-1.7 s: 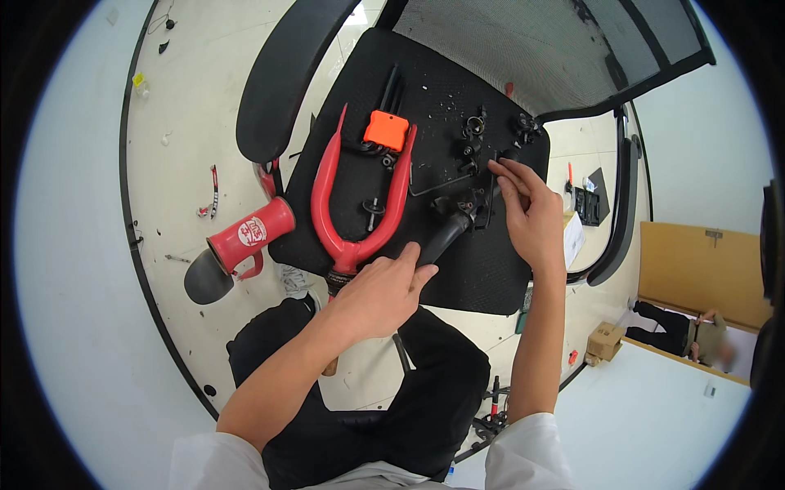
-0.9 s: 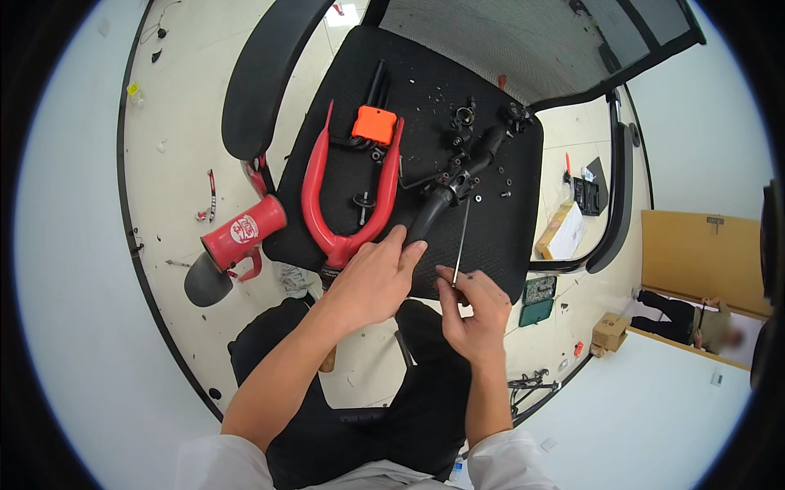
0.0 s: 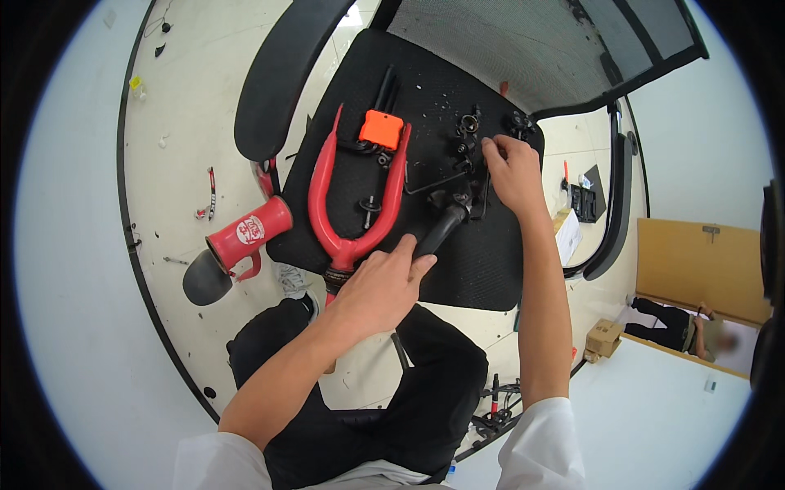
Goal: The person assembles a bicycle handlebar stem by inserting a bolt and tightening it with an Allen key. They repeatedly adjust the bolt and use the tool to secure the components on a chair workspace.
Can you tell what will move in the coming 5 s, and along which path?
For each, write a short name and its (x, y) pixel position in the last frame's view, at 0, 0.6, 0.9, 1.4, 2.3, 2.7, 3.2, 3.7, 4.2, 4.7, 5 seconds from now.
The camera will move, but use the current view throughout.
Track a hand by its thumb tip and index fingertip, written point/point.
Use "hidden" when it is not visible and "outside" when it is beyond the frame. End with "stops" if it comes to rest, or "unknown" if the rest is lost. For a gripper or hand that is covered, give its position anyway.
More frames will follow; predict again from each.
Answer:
long black Allen key: (486, 186) (474, 186) (482, 184) (491, 181) (484, 159) (483, 159) (429, 217) (424, 226) (447, 245) (446, 249) (457, 218)
left hand: (431, 257)/(407, 251) (427, 255)/(405, 262) (428, 258)/(406, 264) (427, 258)/(404, 262) (456, 237)/(455, 190) (456, 240)/(458, 191) (454, 236)/(452, 186) (435, 215)/(450, 179) (440, 206)/(457, 188) (442, 208)/(455, 195) (441, 206)/(450, 192)
right hand: (483, 138)/(488, 153) (469, 136)/(470, 154) (487, 139)/(484, 164) (488, 161)/(485, 174) (485, 203)/(482, 205) (482, 203)/(480, 205) (469, 212)/(472, 202) (460, 206)/(462, 194) (456, 207)/(461, 194) (462, 221)/(467, 203) (460, 232)/(471, 210)

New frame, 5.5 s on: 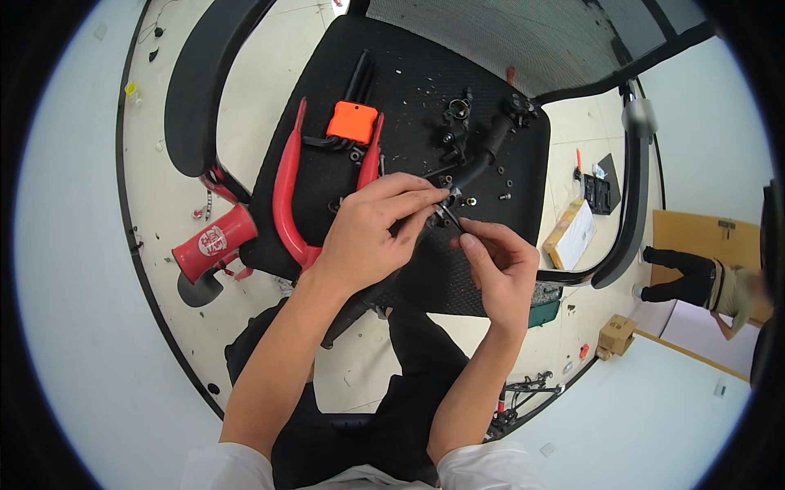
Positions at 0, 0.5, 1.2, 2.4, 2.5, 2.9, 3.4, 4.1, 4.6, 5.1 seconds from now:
black handlebar with stem: (429, 220) (427, 216) (416, 213) (434, 212) (431, 209) (428, 207) (416, 210) (416, 203) (411, 205) (425, 219)
long black Allen key: (454, 220) (384, 170) hidden (414, 204) (397, 181) (371, 208) (368, 240) (384, 210) (385, 191) (384, 257)
left hand: (429, 208)/(434, 194) (423, 220)/(414, 206) (395, 207)/(400, 197) (424, 214)/(423, 202) (423, 213)/(418, 199) (411, 221)/(404, 205) (398, 221)/(398, 207) (395, 226)/(402, 208) (393, 216)/(385, 207) (403, 227)/(409, 212)
right hand: (465, 240)/(465, 222) (482, 205)/(486, 185) (416, 216)/(405, 197) (487, 205)/(501, 179) (474, 205)/(495, 178) (412, 225)/(419, 207) (414, 226)/(420, 202) (418, 234)/(413, 218) (419, 221)/(439, 197) (420, 231)/(405, 205)

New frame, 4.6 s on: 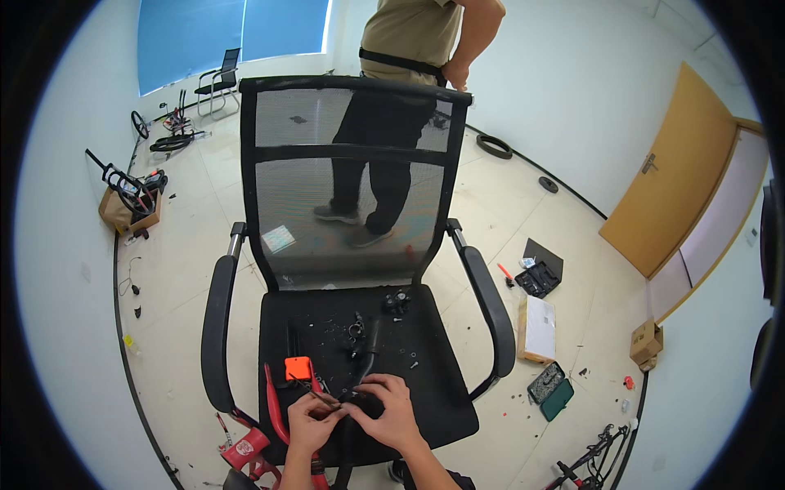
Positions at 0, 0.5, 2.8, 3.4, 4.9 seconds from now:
black handlebar with stem: (352, 399) (360, 403) (391, 416) (391, 409) outside
long black Allen key: (324, 398) (343, 432) (404, 414) hidden hidden
left hand: (344, 409)/(337, 406) (350, 413)/(349, 404) (395, 418)/(384, 407) (395, 422)/(380, 409) outside
right hand: (352, 406)/(356, 389) (358, 411)/(339, 401) (403, 420)/(408, 423) (403, 414)/(406, 423) outside

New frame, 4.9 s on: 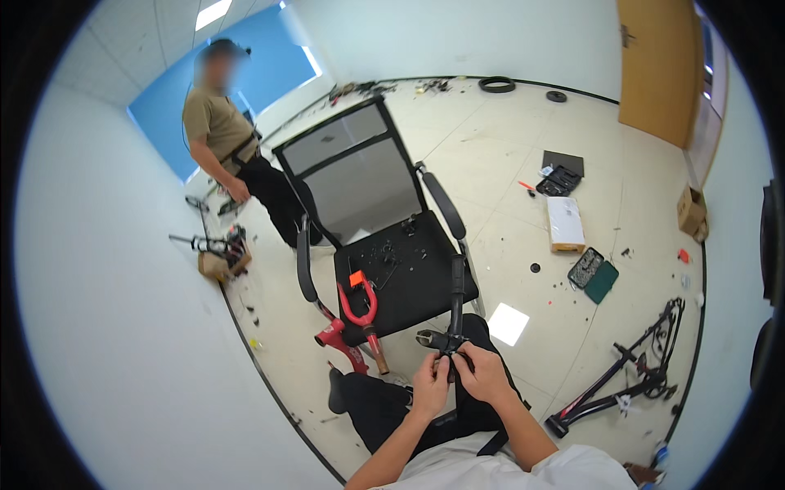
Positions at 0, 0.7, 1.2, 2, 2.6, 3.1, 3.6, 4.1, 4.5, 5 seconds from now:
black handlebar with stem: (451, 345) (444, 409) (458, 401) (432, 414) (413, 426) (429, 419) (418, 430) (413, 434) (413, 442) (416, 444)
long black Allen key: hidden hidden hidden hidden (450, 412) (450, 445) (446, 434) (456, 456) (457, 461) (471, 463)
left hand: (446, 358)/(450, 359) (454, 429)/(442, 424) (449, 421)/(431, 389) (448, 410)/(445, 395) (418, 427)/(434, 438) (436, 425)/(443, 436) (424, 431)/(434, 441) (389, 428)/(428, 431) (388, 435)/(426, 433) (408, 440)/(430, 435)
right hand: (457, 356)/(461, 355) (438, 427)/(456, 392) (458, 415)/(466, 381) (441, 435)/(450, 385) (457, 418)/(455, 413) (446, 460)/(435, 401) (451, 438)/(448, 431) (442, 440)/(441, 434) (441, 443)/(445, 441) (443, 443)/(454, 446)

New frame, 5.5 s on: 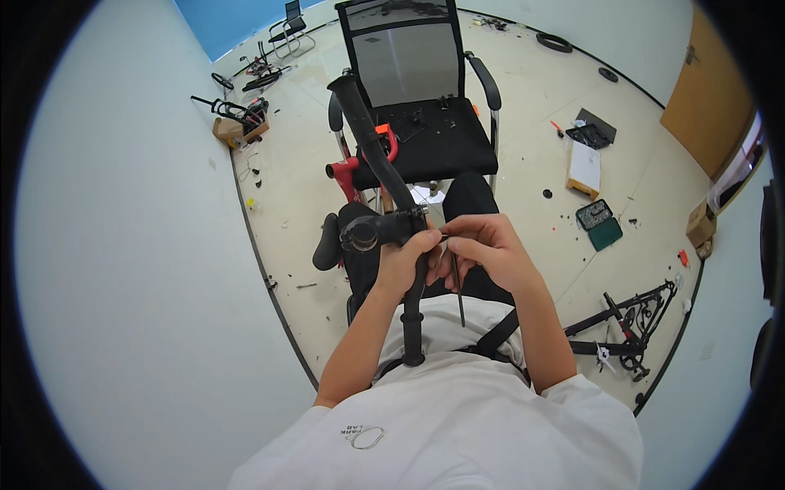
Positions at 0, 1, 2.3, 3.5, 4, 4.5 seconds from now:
long black Allen key: (459, 279) (447, 247) (438, 222) (442, 262) (444, 284) (448, 271)
left hand: (434, 227)/(433, 232) (427, 241)/(428, 246) (390, 219)/(430, 247) stops
right hand: (455, 245)/(438, 238) (447, 247)/(448, 253) (474, 247)/(432, 200) (472, 277)/(451, 268) (483, 294)/(439, 265) (461, 272)/(449, 260)

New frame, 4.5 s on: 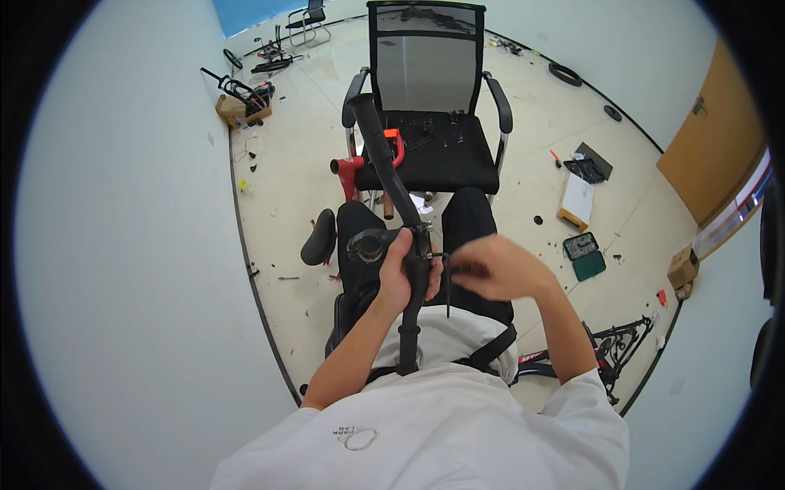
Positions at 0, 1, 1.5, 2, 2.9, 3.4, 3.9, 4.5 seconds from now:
black handlebar with stem: (418, 243) (407, 239) (425, 243) (432, 245) (429, 242) (430, 249) (406, 248) (402, 247)
long black Allen key: (449, 282) (442, 282) (446, 242) (458, 263) (468, 243) (455, 233) (435, 271) (441, 288)
left hand: (396, 225)/(431, 257) (399, 222)/(421, 251) (425, 231)/(438, 267) (434, 233)/(442, 257) (453, 260)/(445, 263) (448, 273)/(445, 267) (429, 265)/(424, 263) (426, 263)/(422, 264)
right hand: (462, 284)/(451, 271) (446, 332)/(444, 322) (455, 239)/(435, 216) (455, 293)/(441, 265) (468, 223)/(468, 214) (445, 194)/(438, 191) (436, 293)/(442, 293) (447, 328)/(455, 344)

